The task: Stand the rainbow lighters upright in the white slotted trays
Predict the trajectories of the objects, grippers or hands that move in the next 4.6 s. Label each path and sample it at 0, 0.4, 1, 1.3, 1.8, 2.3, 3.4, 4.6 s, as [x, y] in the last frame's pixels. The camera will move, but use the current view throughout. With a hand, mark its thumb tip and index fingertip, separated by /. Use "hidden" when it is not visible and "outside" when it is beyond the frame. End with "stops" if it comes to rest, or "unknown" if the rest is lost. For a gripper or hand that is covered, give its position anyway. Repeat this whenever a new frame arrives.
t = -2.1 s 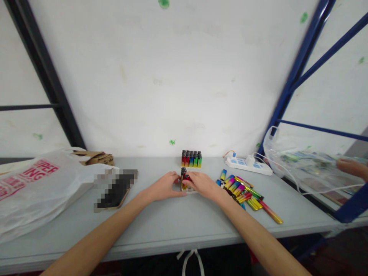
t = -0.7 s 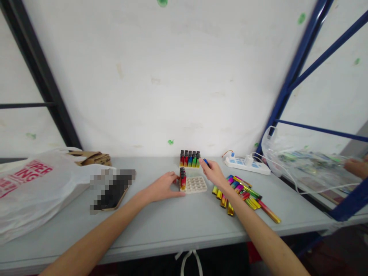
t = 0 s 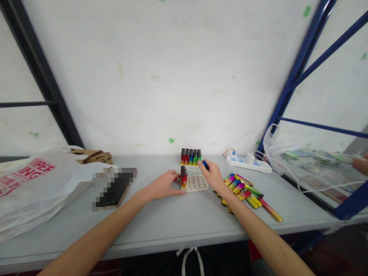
blue and gold lighter: [205, 165] [203, 168] [201, 167] [196, 175] [187, 180] [185, 183] stops
blue and gold lighter: hidden hidden hidden hidden hidden hidden [211, 175] [207, 167]
right hand: [198, 162]/[203, 170] [196, 165]/[203, 174] [194, 165]/[198, 171] [190, 170]/[196, 177] [184, 181]/[188, 183] [182, 185]/[187, 186] [205, 174]/[209, 175] [202, 165]/[207, 174]

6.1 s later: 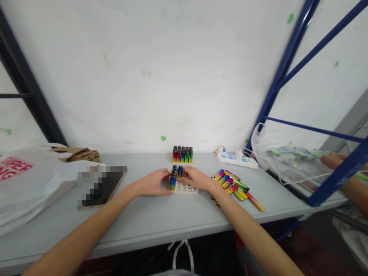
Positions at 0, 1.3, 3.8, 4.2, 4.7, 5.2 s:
blue and gold lighter: hidden hidden [191, 161] [184, 172] [180, 174] [180, 174]
right hand: [179, 179]/[181, 177] [210, 178]/[209, 169] [186, 161]/[187, 167] [182, 172]/[187, 176] [178, 178]/[186, 178] [198, 164]/[202, 164]

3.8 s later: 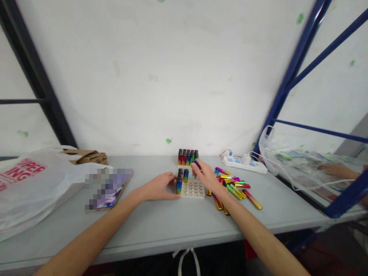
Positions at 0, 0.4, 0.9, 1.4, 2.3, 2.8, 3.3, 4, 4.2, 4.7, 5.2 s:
blue and gold lighter: [198, 165] [190, 177] [186, 178] [186, 178] [186, 178] [186, 178] [186, 178] [186, 178] hidden hidden hidden
magenta and gold lighter: hidden hidden hidden [203, 173] [203, 165] [200, 169] [199, 167] [188, 182] [187, 182] stops
right hand: [192, 165]/[193, 171] [188, 176]/[193, 180] [183, 182]/[191, 183] [204, 168]/[208, 167] [201, 156]/[205, 169] [198, 160]/[202, 173] [197, 158]/[196, 172] [187, 177]/[190, 179] [186, 179]/[189, 181] [210, 162]/[212, 163] [213, 159]/[213, 161]

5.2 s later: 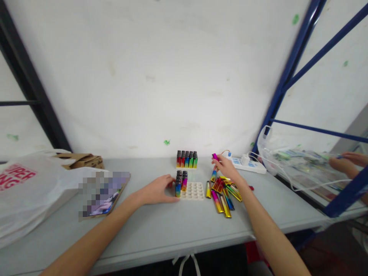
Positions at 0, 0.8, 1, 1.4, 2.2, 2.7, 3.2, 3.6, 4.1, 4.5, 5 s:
magenta and gold lighter: [216, 158] [203, 167] [203, 168] [201, 169] [187, 185] [184, 184] stops
silver and gold lighter: [208, 189] [208, 189] [208, 189] [208, 189] [208, 189] [208, 189] [210, 189] [209, 176] [204, 169] [204, 168] [190, 187]
right hand: [213, 160]/[212, 162] [197, 165]/[202, 174] [197, 166]/[203, 174] [195, 167]/[197, 175] [180, 189]/[191, 191] [208, 174]/[211, 174] [202, 183]/[204, 179] [201, 163]/[200, 169] [197, 165]/[204, 175] [197, 166]/[202, 175] [186, 181]/[194, 187]

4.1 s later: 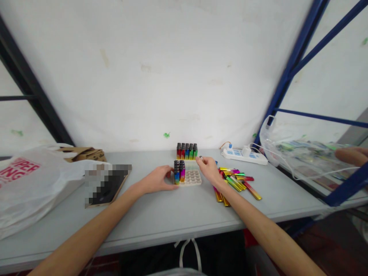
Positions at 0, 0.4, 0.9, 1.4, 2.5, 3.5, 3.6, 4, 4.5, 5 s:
silver and gold lighter: [201, 159] [201, 159] [187, 177] [182, 177] [181, 180] stops
blue and gold lighter: [214, 166] [214, 166] [214, 166] [214, 166] [198, 159] [192, 169] [188, 169] stops
right hand: [196, 157]/[204, 166] [196, 158]/[202, 167] [185, 172]/[194, 178] [180, 180]/[187, 181] [195, 156]/[195, 157] [189, 162]/[189, 164] [188, 164]/[188, 163] [191, 168]/[189, 165] [206, 157]/[207, 157] [225, 169]/[225, 168]

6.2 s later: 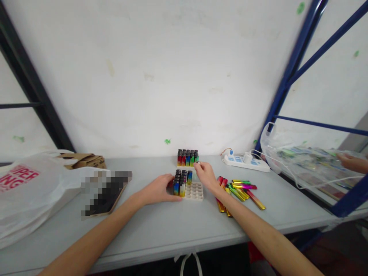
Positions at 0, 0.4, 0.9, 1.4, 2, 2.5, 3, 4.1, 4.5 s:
silver and gold lighter: [198, 164] [198, 162] [191, 181] [188, 179] [188, 179] [188, 179] [188, 179] [188, 179] hidden
red and gold lighter: [219, 181] [219, 181] [219, 181] [219, 181] [212, 179] [201, 160] [202, 163] [196, 177] [189, 182]
right hand: [193, 162]/[199, 172] [195, 162]/[197, 170] [188, 177]/[194, 182] [209, 166]/[212, 169] [210, 176]/[214, 176] [199, 157]/[197, 157] [197, 161]/[202, 171] [191, 171]/[194, 177] [189, 177]/[194, 184]

